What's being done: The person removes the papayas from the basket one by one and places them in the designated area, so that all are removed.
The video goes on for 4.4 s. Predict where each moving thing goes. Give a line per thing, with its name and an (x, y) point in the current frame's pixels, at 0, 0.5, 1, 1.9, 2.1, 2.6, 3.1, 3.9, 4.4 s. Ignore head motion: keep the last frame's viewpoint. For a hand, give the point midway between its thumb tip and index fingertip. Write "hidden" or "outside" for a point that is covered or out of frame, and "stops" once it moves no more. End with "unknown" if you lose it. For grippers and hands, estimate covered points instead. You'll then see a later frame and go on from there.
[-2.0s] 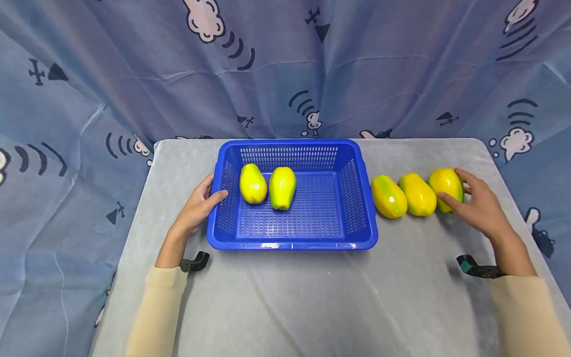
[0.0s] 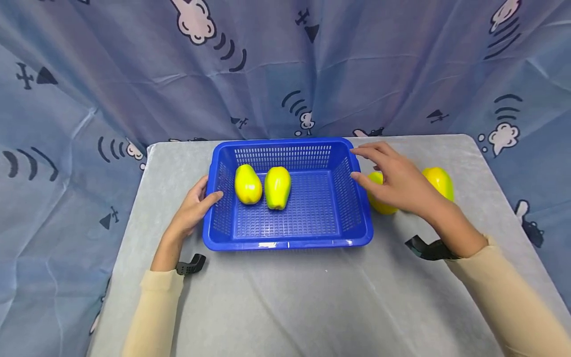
right hand: (362, 164) (331, 169) (308, 172) (283, 178) (276, 183) (273, 184) (276, 186) (284, 185) (290, 185)

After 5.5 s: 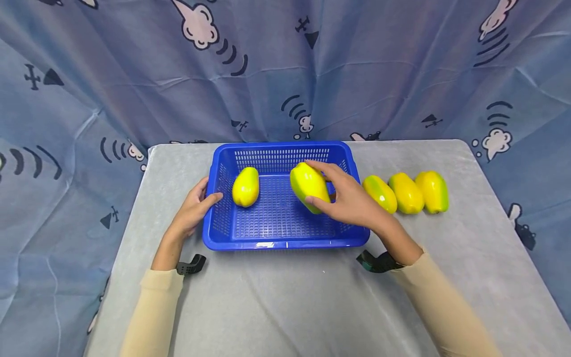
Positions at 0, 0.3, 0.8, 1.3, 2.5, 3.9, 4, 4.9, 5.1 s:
yellow-green papaya: (310, 187) (321, 184) (340, 188) (357, 192) (393, 218) (397, 238) stops
right hand: (316, 181) (329, 178) (347, 181) (366, 186) (403, 213) (408, 231) (409, 230) (408, 226) (416, 223)

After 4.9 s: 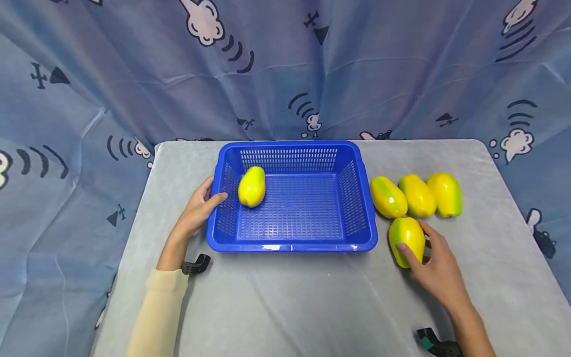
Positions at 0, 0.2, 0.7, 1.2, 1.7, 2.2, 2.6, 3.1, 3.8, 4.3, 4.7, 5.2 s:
right hand: (419, 231) (428, 227) (430, 205) (405, 193) (383, 185) (346, 178) (321, 174) (298, 172) (277, 174) (266, 174) (260, 175) (257, 179)

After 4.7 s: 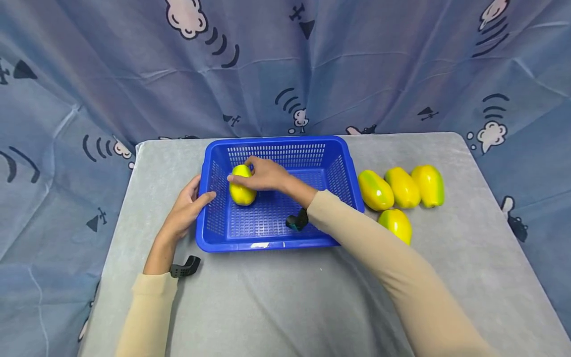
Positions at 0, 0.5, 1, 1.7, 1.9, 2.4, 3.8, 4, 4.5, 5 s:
yellow-green papaya: (242, 185) (240, 187) (240, 187) (249, 185) (253, 184) (264, 179) (291, 191) (295, 192) (312, 195) (324, 200)
right hand: (248, 172) (246, 177) (245, 179) (253, 178) (257, 177) (268, 173) (297, 185) (301, 185) (319, 189) (332, 193)

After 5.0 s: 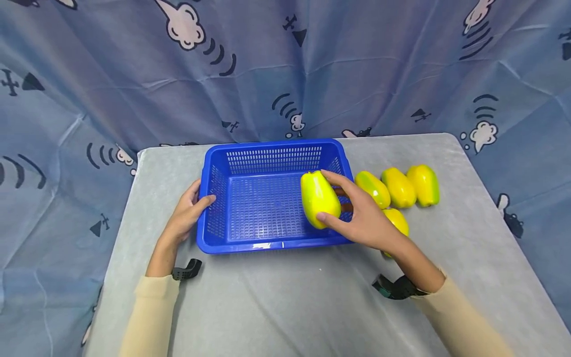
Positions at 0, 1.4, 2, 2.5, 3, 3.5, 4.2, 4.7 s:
yellow-green papaya: (320, 199) (388, 197) (411, 201) (424, 211) (430, 222) (425, 230) (420, 232) (421, 231)
right hand: (327, 193) (399, 191) (422, 195) (435, 205) (439, 214) (433, 222) (428, 223) (436, 218)

